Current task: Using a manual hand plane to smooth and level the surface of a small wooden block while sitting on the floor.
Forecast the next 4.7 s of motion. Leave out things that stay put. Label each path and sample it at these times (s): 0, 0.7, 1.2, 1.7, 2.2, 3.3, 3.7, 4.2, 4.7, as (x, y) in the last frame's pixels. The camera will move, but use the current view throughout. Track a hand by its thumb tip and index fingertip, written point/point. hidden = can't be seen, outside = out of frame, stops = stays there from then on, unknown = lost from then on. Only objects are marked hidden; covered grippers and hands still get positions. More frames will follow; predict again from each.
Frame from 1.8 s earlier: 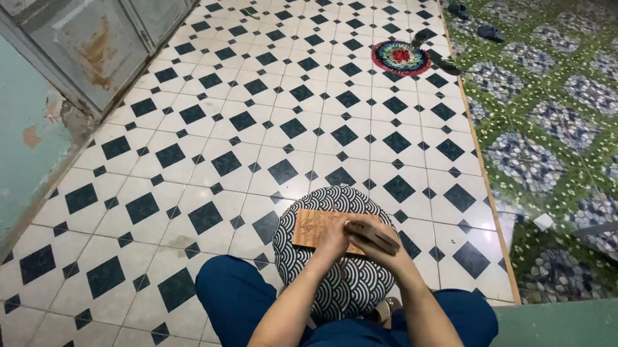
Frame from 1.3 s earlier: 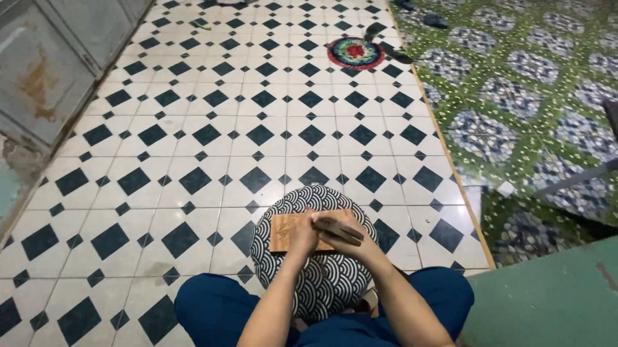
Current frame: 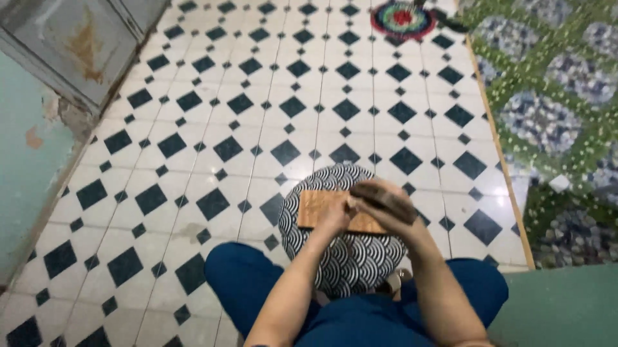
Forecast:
dark metal claw hammer: (382, 200) (386, 202) (376, 220) (372, 206) (375, 200) (377, 220) stops
small wooden-handled carving chisel: (350, 205) (347, 203) (325, 197) (345, 204) (347, 204) (353, 220) (350, 213) (350, 219) (348, 210)
left hand: (359, 212)/(352, 207) (355, 205)/(350, 202) (341, 198)/(329, 198) (358, 212)/(353, 203) (354, 200)/(347, 206) (365, 213)/(369, 206) (363, 213)/(359, 202) (362, 210)/(360, 202) (358, 213)/(354, 203)
right hand: (345, 207)/(351, 187) (358, 204)/(359, 184) (350, 206)/(351, 191) (340, 203)/(343, 191) (350, 203)/(349, 181) (353, 215)/(351, 204) (349, 197)/(352, 201) (351, 210)/(358, 193) (351, 216)/(353, 196)

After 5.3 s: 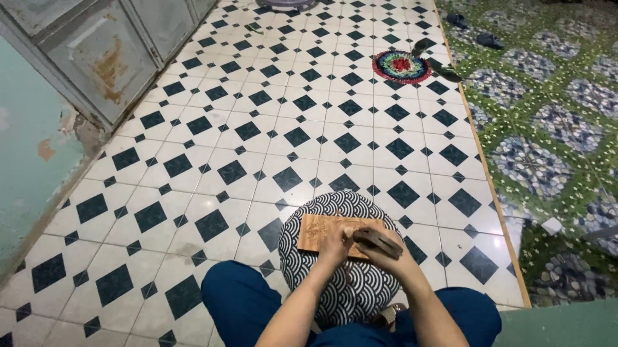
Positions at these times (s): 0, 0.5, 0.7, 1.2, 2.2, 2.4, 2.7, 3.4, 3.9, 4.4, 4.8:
dark metal claw hammer: (378, 241) (384, 236) (377, 244) (385, 237) (372, 243) (377, 240) (371, 243) (372, 239) (386, 239) (380, 257) (389, 236)
left hand: (356, 239)/(350, 233) (364, 242)/(356, 242) (358, 234)/(351, 236) (361, 237)/(350, 236) (353, 236)/(346, 230) (354, 234)/(346, 234) (350, 229)/(338, 223) (357, 237)/(350, 224) (359, 238)/(347, 232) (349, 232)/(341, 226) (359, 239)/(350, 232)
right hand: (354, 236)/(362, 246) (355, 236)/(357, 214) (361, 240)/(359, 248) (359, 238)/(359, 216) (354, 242)/(352, 246) (355, 234)/(354, 232) (354, 243)/(352, 239) (348, 237)/(344, 227) (358, 235)/(362, 235) (357, 259)/(360, 259) (361, 233)/(361, 211)

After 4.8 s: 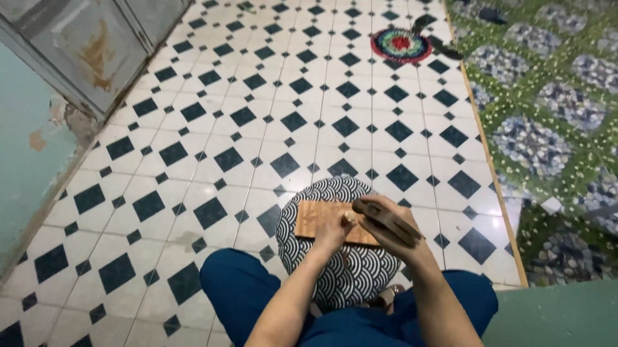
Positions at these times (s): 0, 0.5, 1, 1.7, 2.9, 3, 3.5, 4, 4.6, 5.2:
dark metal claw hammer: (386, 221) (384, 233) (378, 239) (367, 243) (385, 224) (376, 221) (388, 225) (373, 230) (373, 218) (375, 204)
small wooden-handled carving chisel: (348, 218) (347, 222) (344, 224) (344, 221) (353, 221) (351, 222) (341, 207) (325, 205) (349, 218) (349, 209)
left hand: (357, 224)/(348, 217) (357, 225)/(347, 217) (356, 227)/(348, 219) (352, 226)/(345, 220) (359, 224)/(352, 216) (361, 224)/(355, 220) (355, 216)/(349, 209) (341, 205)/(332, 203) (354, 232)/(351, 225) (358, 220)/(351, 214)
right hand: (358, 218)/(358, 197) (357, 238)/(362, 226) (358, 236)/(357, 219) (348, 241)/(347, 226) (356, 224)/(357, 199) (352, 222)/(355, 197) (360, 225)/(370, 226) (359, 229)/(358, 228) (348, 212)/(353, 197) (352, 203)/(350, 184)

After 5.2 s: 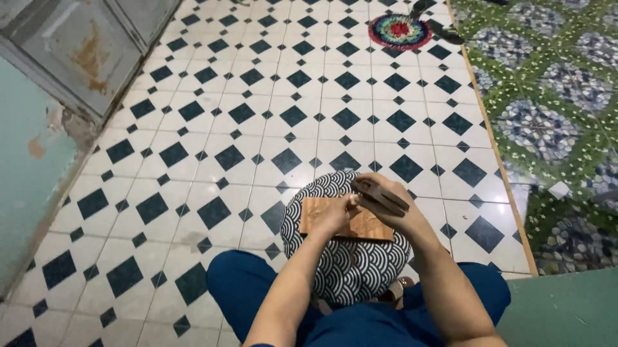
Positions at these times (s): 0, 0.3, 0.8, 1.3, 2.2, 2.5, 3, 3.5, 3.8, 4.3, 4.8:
dark metal claw hammer: (380, 196) (378, 202) (380, 196) (393, 204) (394, 192) (391, 210) (394, 199) (397, 212) (394, 199) (399, 209) (391, 211)
small wooden-handled carving chisel: (352, 201) (352, 200) (355, 203) (358, 202) (361, 204) (349, 195) (369, 205) (356, 202) (362, 203) (366, 204) (345, 196)
left hand: (362, 213)/(355, 207) (359, 211)/(354, 204) (365, 215)/(359, 207) (370, 206)/(362, 203) (369, 213)/(362, 206) (360, 202)/(354, 198) (369, 218)/(366, 211) (370, 205)/(359, 198) (370, 213)/(363, 211) (373, 210)/(368, 203) (353, 204)/(352, 198)
right hand: (356, 195)/(352, 177) (356, 198)/(359, 193) (352, 200)/(354, 180) (362, 203)/(365, 185) (366, 191)/(364, 168) (370, 210)/(374, 208) (369, 204)/(368, 181) (370, 220)/(386, 198) (365, 201)/(368, 182) (376, 219)/(380, 194) (365, 217)/(377, 224)

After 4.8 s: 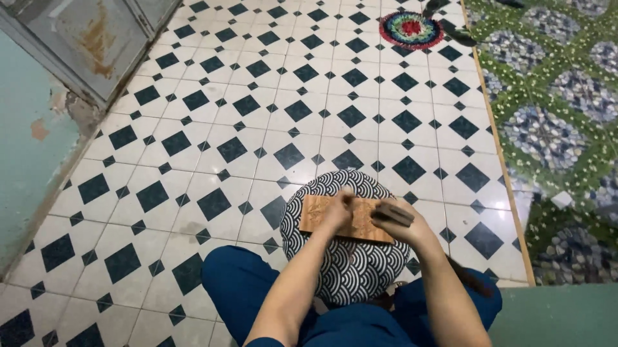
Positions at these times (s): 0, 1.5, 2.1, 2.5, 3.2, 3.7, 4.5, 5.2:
dark metal claw hammer: (392, 214) (390, 217) (397, 213) (387, 227) (390, 233) (396, 220) stops
small wooden-handled carving chisel: (347, 196) (364, 217) (368, 214) (357, 207) (348, 205) (360, 212) stops
left hand: (355, 204)/(353, 198) (374, 225)/(369, 217) (368, 225)/(363, 222) (367, 215)/(360, 205) (357, 211)/(351, 206) (369, 219)/(364, 216) (369, 220)/(361, 216) (362, 212)/(359, 210)
right hand: (365, 219)/(377, 226) (370, 218)/(368, 201) (370, 214)/(370, 193) (374, 228)/(370, 215) (375, 232)/(373, 229) (368, 219)/(369, 196) (368, 221)/(366, 200) (366, 217)/(372, 201)

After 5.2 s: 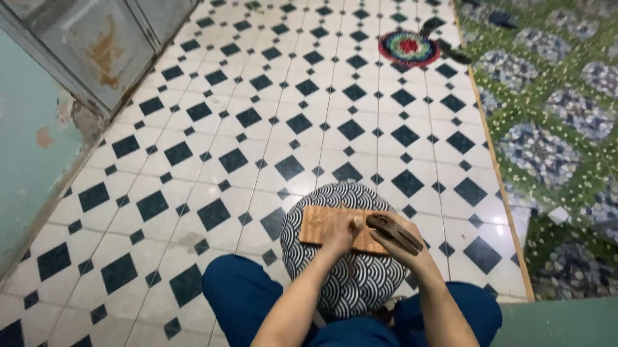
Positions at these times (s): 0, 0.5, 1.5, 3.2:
dark metal claw hammer: (394, 232) (366, 207) (369, 208) (388, 213)
left hand: (360, 224)/(357, 222) (361, 225)/(357, 225) (279, 327)/(280, 312) (192, 238)/(199, 246)
right hand: (365, 229)/(370, 214) (351, 209)/(349, 191) (354, 217)/(350, 197) (357, 220)/(364, 200)

